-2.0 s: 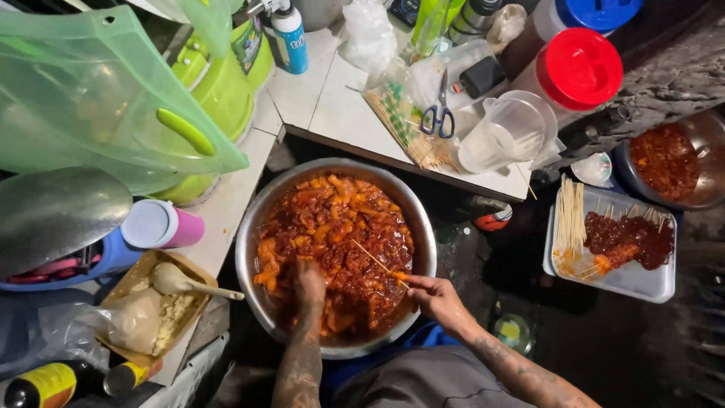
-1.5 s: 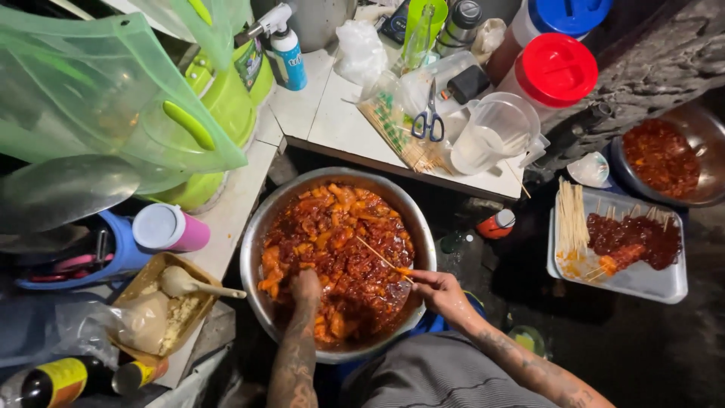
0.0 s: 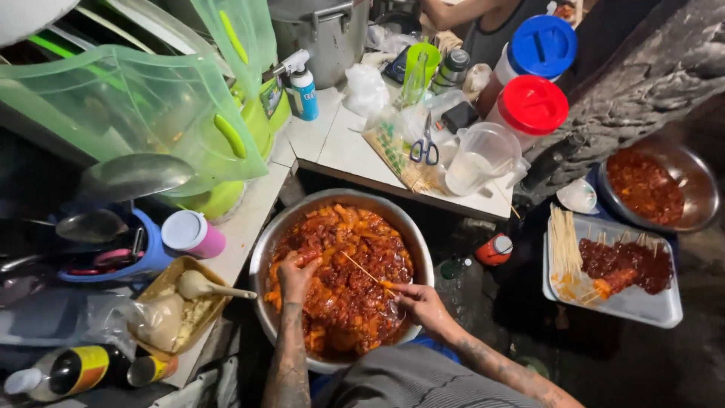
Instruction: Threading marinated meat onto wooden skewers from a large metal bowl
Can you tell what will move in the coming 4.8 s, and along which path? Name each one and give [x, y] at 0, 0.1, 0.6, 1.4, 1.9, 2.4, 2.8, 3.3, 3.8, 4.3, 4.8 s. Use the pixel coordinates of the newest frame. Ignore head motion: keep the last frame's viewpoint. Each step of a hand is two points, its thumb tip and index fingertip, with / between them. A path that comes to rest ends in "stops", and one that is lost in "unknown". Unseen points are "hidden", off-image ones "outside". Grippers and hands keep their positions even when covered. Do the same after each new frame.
wooden skewer with orange chunk: [372, 277] [371, 274] [379, 271] [394, 262] [396, 264] [385, 262] [382, 264] [383, 263] [379, 265] stops
dark red marinated meat piece: [307, 258] [307, 256] [337, 251] [357, 225] [347, 227] [354, 232] stops
left hand: [325, 259]/[316, 255] [322, 258]/[313, 254] [347, 253]/[340, 246] [370, 228]/[359, 218] [349, 221]/[348, 223] [347, 225]/[345, 225] [352, 230]/[348, 230] stops
right hand: [395, 298]/[390, 285] [396, 298]/[390, 286] [401, 297]/[396, 284] [416, 290]/[413, 275] [414, 293]/[411, 280] [406, 289]/[404, 275] [403, 291]/[399, 279] [402, 285]/[397, 275] [400, 288]/[393, 279] stops

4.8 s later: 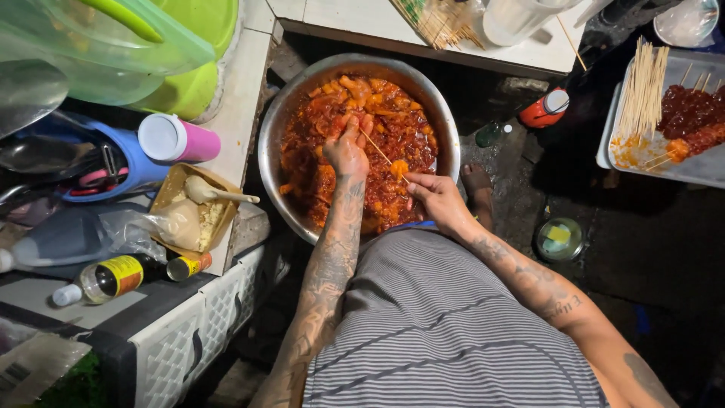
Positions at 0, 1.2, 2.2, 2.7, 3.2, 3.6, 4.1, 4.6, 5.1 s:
dark red marinated meat piece: [359, 122] [361, 134] [383, 126] [344, 116] [344, 129] [343, 143] [343, 138] [349, 133] [342, 124]
left hand: [356, 121]/[351, 117] [345, 121]/[350, 119] [370, 119]/[371, 111] [328, 107]/[334, 102] [339, 121]/[334, 115] [336, 131]/[332, 121] [334, 131]/[327, 128] [342, 124]/[332, 129] [336, 108]/[327, 93]
right hand: [410, 185]/[403, 173] [423, 183]/[416, 172] [412, 184]/[403, 181] [535, 118]/[553, 90] [420, 175]/[417, 165] [405, 191]/[407, 202] [408, 194]/[403, 195] [406, 194]/[398, 183] [417, 182]/[409, 170]

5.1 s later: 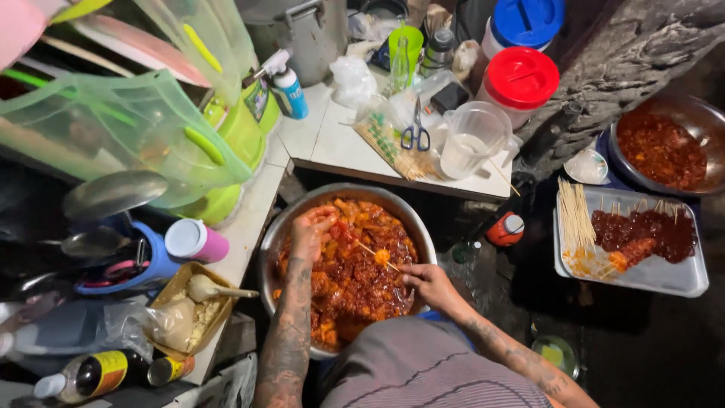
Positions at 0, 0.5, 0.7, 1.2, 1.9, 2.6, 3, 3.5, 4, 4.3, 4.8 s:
wooden skewer with orange chunk: [377, 255] [374, 262] [373, 264] [373, 262] [376, 267] [372, 265] [370, 265] [368, 266] [368, 273] [368, 272] [355, 277]
dark red marinated meat piece: [341, 232] [338, 237] [339, 237] [336, 236] [343, 243] [346, 238] [344, 233] [341, 233] [346, 241] [345, 242] [332, 253]
left hand: [337, 220]/[331, 210] [332, 220]/[327, 216] [336, 223]/[332, 219] [331, 227]/[328, 222] [336, 229]/[333, 226] [338, 224]/[333, 220] [336, 223]/[331, 220] [328, 220]/[325, 218] [336, 226]/[339, 224] [336, 231]/[336, 229] [325, 242]/[321, 244]
right hand: [402, 281]/[395, 272] [401, 283]/[393, 275] [397, 285]/[389, 277] [395, 284]/[387, 278] [395, 288]/[387, 281] [392, 289]/[385, 280] [391, 290]/[384, 281] [390, 291]/[383, 282] [387, 293]/[380, 292] [386, 297]/[379, 287] [373, 295]/[364, 288]

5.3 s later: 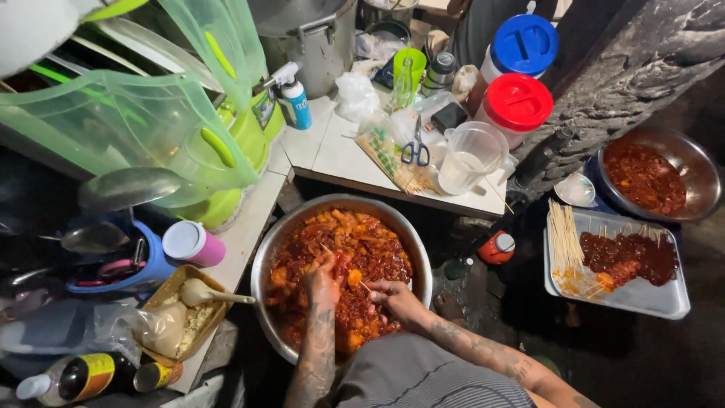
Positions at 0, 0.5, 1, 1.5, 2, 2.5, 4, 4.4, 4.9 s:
wooden skewer with orange chunk: [349, 272] [347, 270] [347, 271] [351, 265] [357, 260] [356, 251] [366, 251] [367, 254] [383, 266]
dark red marinated meat piece: [340, 265] [339, 264] [340, 264] [349, 265] [354, 258] [356, 250] [362, 245] [366, 251] [384, 267]
left hand: [332, 258]/[329, 255] [329, 255]/[326, 253] [332, 253]/[336, 253] [348, 257]/[348, 254] [362, 258]/[357, 248] [368, 260]/[363, 246] [371, 243]/[364, 236] [376, 254]/[371, 245] [329, 285]/[321, 281]
right hand: [371, 296]/[363, 287] [367, 294]/[362, 285] [369, 294]/[362, 280] [375, 289]/[366, 280] [377, 286]/[371, 275] [373, 277]/[369, 273] [380, 272]/[376, 269] [383, 275]/[380, 278] [398, 290]/[397, 297]

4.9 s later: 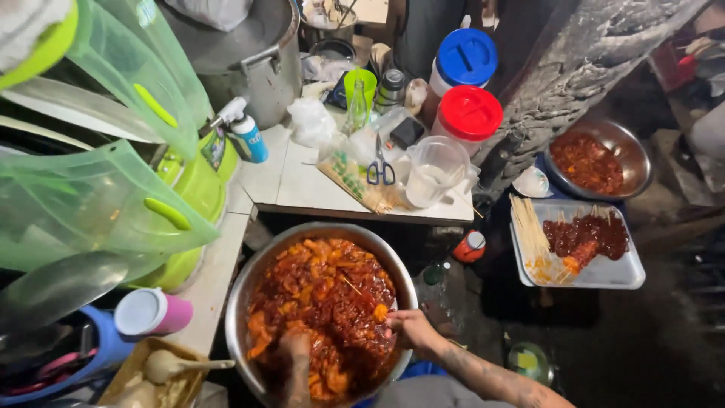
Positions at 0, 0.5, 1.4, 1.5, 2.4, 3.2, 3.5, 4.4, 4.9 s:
wooden skewer with orange chunk: [367, 299] [388, 299] [400, 293] [401, 289] [390, 299] [383, 307] [373, 306] [371, 311] [372, 317]
dark red marinated meat piece: [368, 300] [388, 300] [398, 292] [399, 288] [390, 299] [384, 310] [373, 306] [373, 312] [374, 317]
orange-red marinated meat strip: hidden hidden hidden hidden [334, 338] [355, 309] [337, 289] [336, 284] [348, 295]
left hand: [313, 325]/[303, 322] [324, 324]/[314, 313] [352, 289]/[353, 299] [352, 285]/[351, 297] [338, 330]/[340, 329] [352, 309]/[352, 300] [328, 283]/[323, 277] [333, 280]/[324, 275] [342, 282]/[340, 284]
right hand: [386, 323]/[387, 330] [405, 319]/[398, 320] [414, 315]/[408, 313] [415, 311]/[411, 306] [409, 322]/[404, 317] [405, 331]/[398, 329] [395, 327]/[390, 322] [397, 336]/[393, 327] [397, 338]/[391, 333]

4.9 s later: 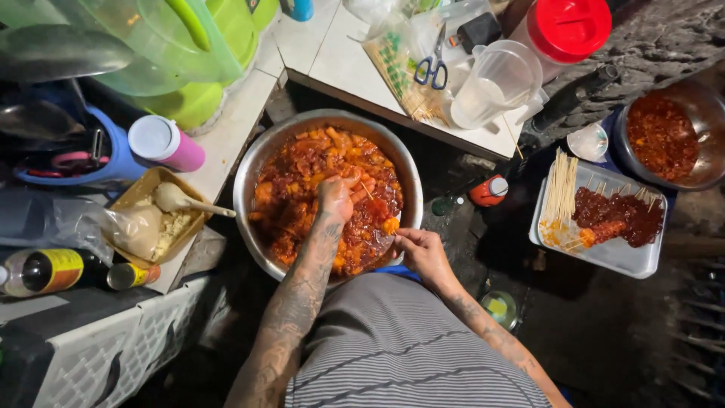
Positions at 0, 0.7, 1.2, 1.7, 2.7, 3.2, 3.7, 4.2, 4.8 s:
wooden skewer with orange chunk: [378, 211] [385, 208] [381, 211] [383, 210] [390, 217] [398, 212] [386, 219] [387, 215] [388, 209]
dark red marinated meat piece: [379, 211] [384, 207] [380, 210] [382, 209] [390, 216] [399, 213] [388, 220] [388, 214] [389, 210]
orange-red marinated meat strip: [360, 185] [366, 182] [368, 185] [371, 188] [377, 193] [378, 192] [374, 194] [382, 198] [381, 193]
left hand: [358, 170]/[355, 171] [362, 169]/[355, 168] [358, 172]/[360, 171] [360, 174]/[363, 170] [370, 182]/[359, 193] [366, 174]/[362, 181] [374, 177]/[372, 189] [376, 185]/[367, 188] [395, 198]/[390, 184]
right hand: [396, 237]/[392, 230] [407, 238]/[401, 233] [398, 236]/[393, 230] [401, 234]/[396, 229] [407, 244]/[402, 238] [426, 241]/[418, 231] [404, 246]/[400, 244] [402, 239]/[400, 233] [399, 232]/[396, 226]

